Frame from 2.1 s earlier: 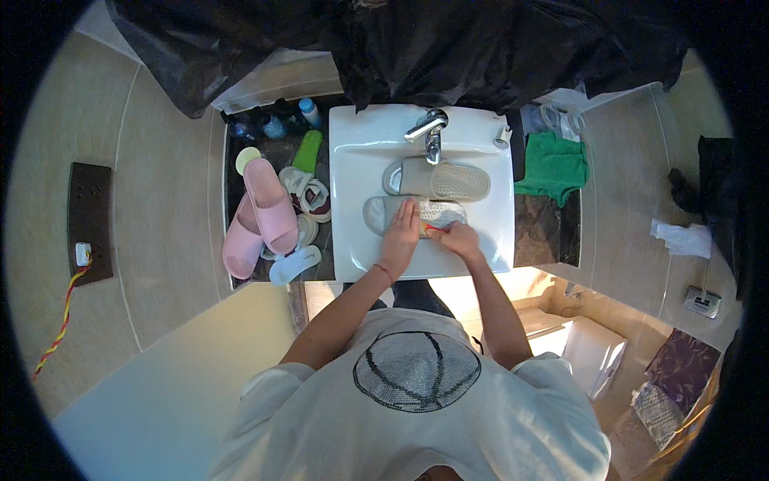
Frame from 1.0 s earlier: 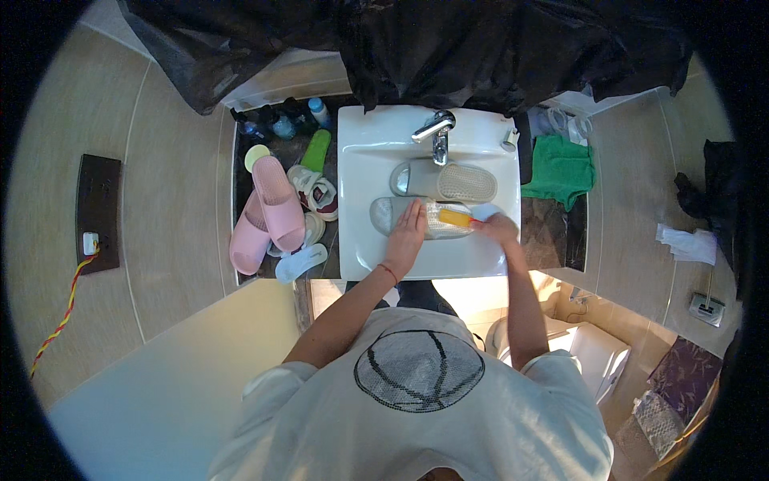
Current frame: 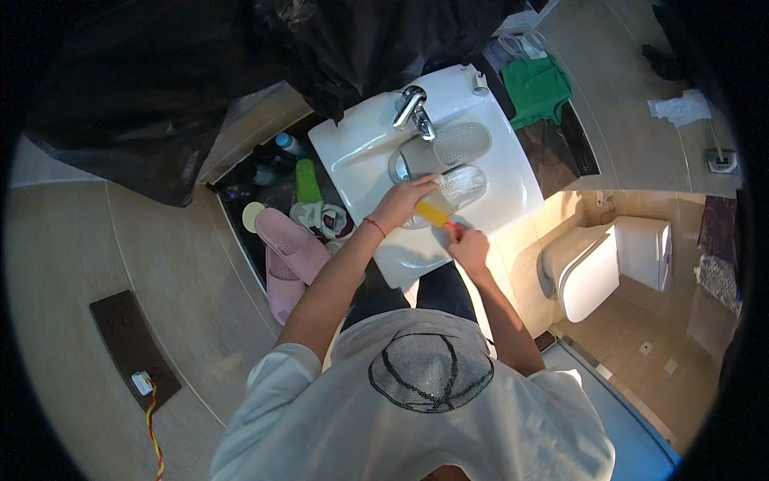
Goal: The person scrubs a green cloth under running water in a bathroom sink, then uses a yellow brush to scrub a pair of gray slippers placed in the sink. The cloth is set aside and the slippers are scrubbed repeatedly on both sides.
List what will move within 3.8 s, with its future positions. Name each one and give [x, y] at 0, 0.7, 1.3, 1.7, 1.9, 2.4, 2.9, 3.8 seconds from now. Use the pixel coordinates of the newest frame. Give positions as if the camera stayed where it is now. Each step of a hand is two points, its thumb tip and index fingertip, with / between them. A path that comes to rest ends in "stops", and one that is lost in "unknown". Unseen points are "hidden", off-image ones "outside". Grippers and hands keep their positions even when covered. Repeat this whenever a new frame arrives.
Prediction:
yellow scrub brush with red handle: [437, 218] [439, 218] [449, 191] [467, 198] [452, 214] [475, 209] [470, 215] [452, 190]
gray slipper: [440, 195] [443, 195] [436, 195] [442, 195] [448, 195] [457, 198] [462, 191] [454, 184]
left hand: [417, 202]/[437, 186] [406, 196]/[426, 180] [399, 222]/[397, 207] [428, 225]/[409, 190] [436, 232]/[422, 206] [439, 229]/[431, 205] [443, 228]/[437, 196] [428, 219]/[419, 187]
right hand: [445, 228]/[454, 233] [446, 226]/[456, 232] [458, 199]/[466, 209] [474, 211]/[474, 222] [460, 227]/[463, 235] [481, 225]/[483, 233] [480, 228]/[484, 239] [465, 197]/[474, 208]

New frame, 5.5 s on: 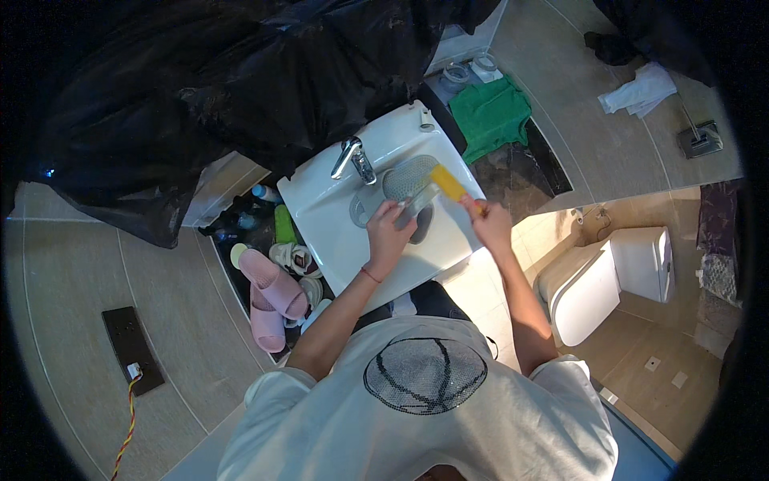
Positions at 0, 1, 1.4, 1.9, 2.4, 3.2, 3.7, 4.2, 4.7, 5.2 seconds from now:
yellow scrub brush with red handle: [453, 188] [423, 209] [425, 209] [417, 225] [401, 237] [438, 214] [408, 224] [438, 218] [429, 229] [442, 222]
gray slipper: [416, 210] [387, 245] [387, 253] [393, 250] [392, 248] [402, 248] [408, 237] [410, 234] [408, 246] [405, 247]
left hand: [413, 219]/[406, 208] [371, 275]/[363, 250] [361, 271]/[363, 268] [360, 271]/[367, 270] [365, 271]/[365, 266] [394, 278]/[384, 248] [399, 244]/[386, 228] [393, 239]/[386, 229] [365, 252]/[376, 247] [362, 251]/[376, 251]
right hand: [460, 201]/[469, 213] [426, 218]/[439, 231] [431, 220]/[440, 234] [423, 234]/[436, 247] [418, 237]/[433, 247] [441, 226]/[456, 239] [419, 234]/[433, 243] [451, 225]/[460, 242] [434, 237]/[449, 248] [443, 233]/[455, 245]

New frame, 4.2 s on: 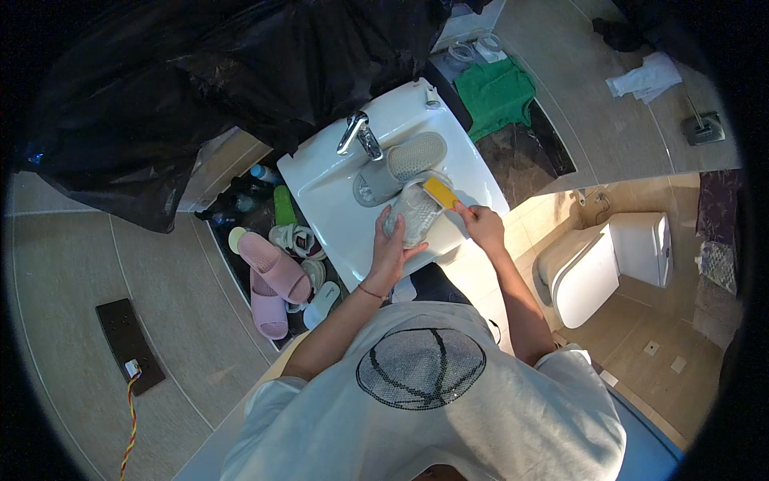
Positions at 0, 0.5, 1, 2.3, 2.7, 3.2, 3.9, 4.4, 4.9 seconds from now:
yellow scrub brush with red handle: [445, 196] [435, 207] [448, 200] [419, 213] [434, 195] [429, 193] [422, 209] [433, 198] [406, 207]
gray slipper: [417, 212] [413, 225] [410, 226] [405, 212] [403, 212] [400, 212] [400, 219] stops
left hand: [401, 217]/[392, 207] [370, 231]/[380, 226] [366, 231]/[380, 230] [365, 236]/[390, 240] [372, 223]/[384, 231] [382, 237]/[378, 235] [388, 250]/[363, 233] [386, 261]/[361, 236] [383, 262]/[358, 234]
right hand: [458, 202]/[467, 220] [440, 215]/[455, 227] [449, 211]/[460, 224] [424, 225]/[436, 236] [442, 204]/[451, 212] [439, 206]/[435, 194] [437, 217]/[434, 206] [436, 210]/[433, 201] [422, 211]/[419, 205]

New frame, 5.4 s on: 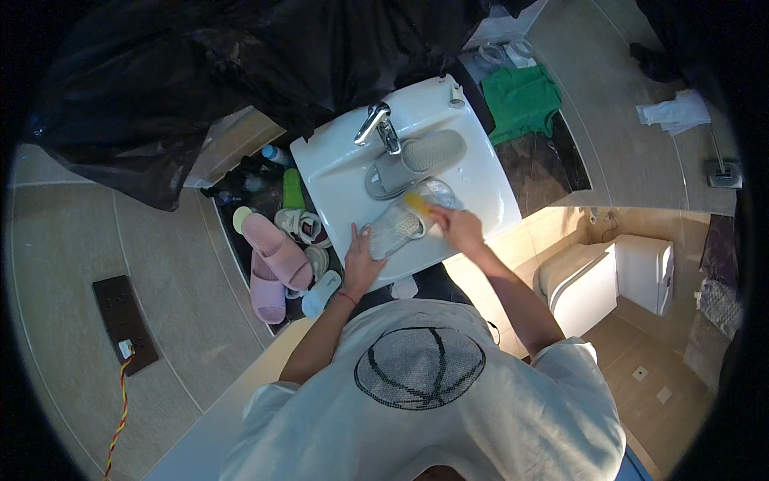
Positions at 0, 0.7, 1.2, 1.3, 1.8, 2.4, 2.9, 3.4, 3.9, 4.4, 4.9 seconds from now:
yellow scrub brush with red handle: [422, 207] [435, 203] [446, 190] [438, 197] [448, 211] [440, 200] [458, 183] [411, 175] [435, 196] [447, 195] [453, 183]
gray slipper: [407, 220] [402, 228] [404, 227] [401, 230] [405, 226] [404, 225] [403, 235] [382, 235] [395, 172] stops
gray slipper: [415, 164] [415, 164] [415, 164] [415, 164] [415, 164] [415, 164] [415, 164] [428, 166] [454, 189] [421, 210] [411, 210]
left hand: [385, 259]/[368, 226] [378, 267]/[362, 234] [378, 266]/[363, 233] [378, 265]/[362, 233] [379, 264]/[363, 232] [382, 265]/[365, 231] [379, 273]/[364, 241] [363, 273]/[344, 242] [372, 207]/[356, 177] [400, 251]/[383, 205] [414, 233]/[400, 201]
right hand: [432, 215]/[429, 206] [447, 209]/[444, 200] [453, 200]/[452, 199] [454, 204]/[453, 202] [462, 220]/[459, 211] [456, 207]/[453, 198] [460, 193]/[461, 181] [419, 180]/[433, 168] [446, 204]/[456, 192] [458, 202]/[462, 199] [459, 184]/[462, 181]

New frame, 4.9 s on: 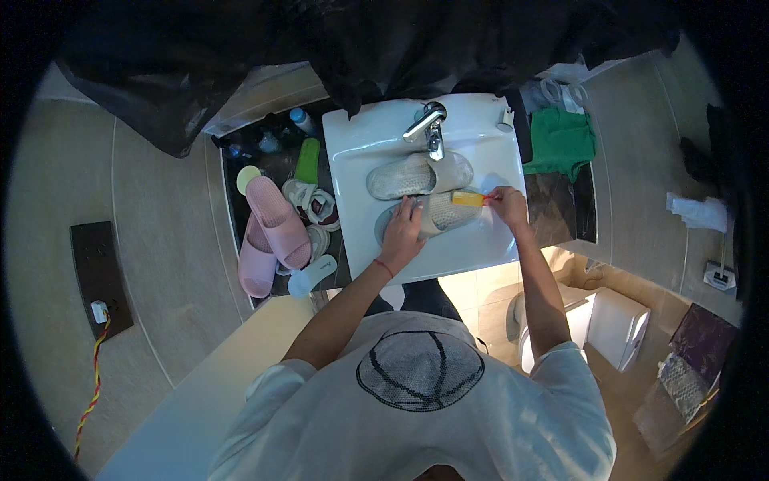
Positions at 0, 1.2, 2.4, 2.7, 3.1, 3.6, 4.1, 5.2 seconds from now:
yellow scrub brush with red handle: [472, 200] [455, 207] [494, 233] [464, 246] [467, 216] [454, 200] [445, 208] [450, 194]
left hand: [423, 238]/[420, 203] [424, 235]/[422, 201] [436, 266]/[445, 242] [400, 274]/[397, 249] [426, 258]/[410, 225] [430, 235]/[421, 201] [432, 230]/[428, 201] [432, 222]/[427, 200]
right hand: [477, 203]/[481, 200] [467, 206]/[469, 203] [500, 251]/[501, 249] [476, 263]/[477, 258] [482, 230]/[483, 226] [458, 200]/[466, 201] [439, 209]/[457, 206] [459, 192]/[463, 193]

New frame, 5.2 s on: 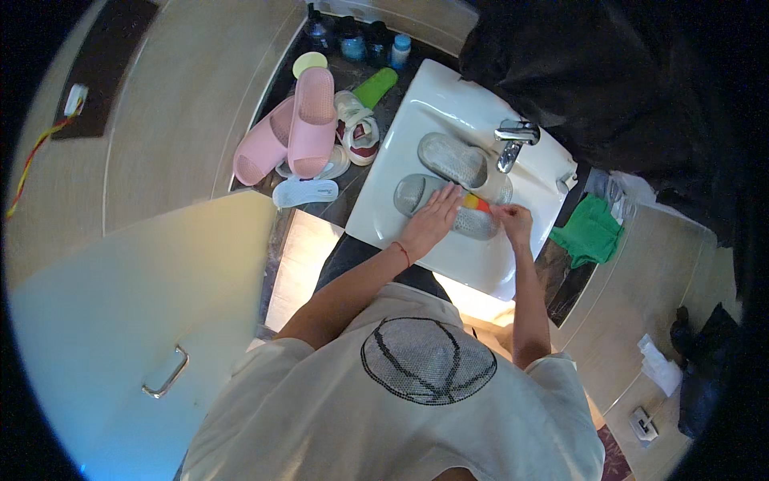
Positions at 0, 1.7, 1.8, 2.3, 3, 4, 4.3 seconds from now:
yellow scrub brush with red handle: [477, 204] [469, 210] [486, 213] [468, 221] [473, 210] [466, 225] [521, 235]
gray slipper: [446, 207] [446, 207] [449, 207] [447, 209] [447, 205] [451, 206] [454, 224]
left hand: [451, 217]/[460, 196] [449, 215]/[460, 196] [451, 214]/[460, 196] [451, 213]/[461, 195] [446, 219]/[456, 193] [443, 220]/[453, 204] [444, 240]/[456, 229]
right hand: [485, 209]/[488, 212] [480, 209]/[485, 215] [504, 216]/[507, 224] [475, 224]/[480, 232] [482, 215]/[484, 221] [484, 241]/[487, 244] [537, 254]/[531, 260]

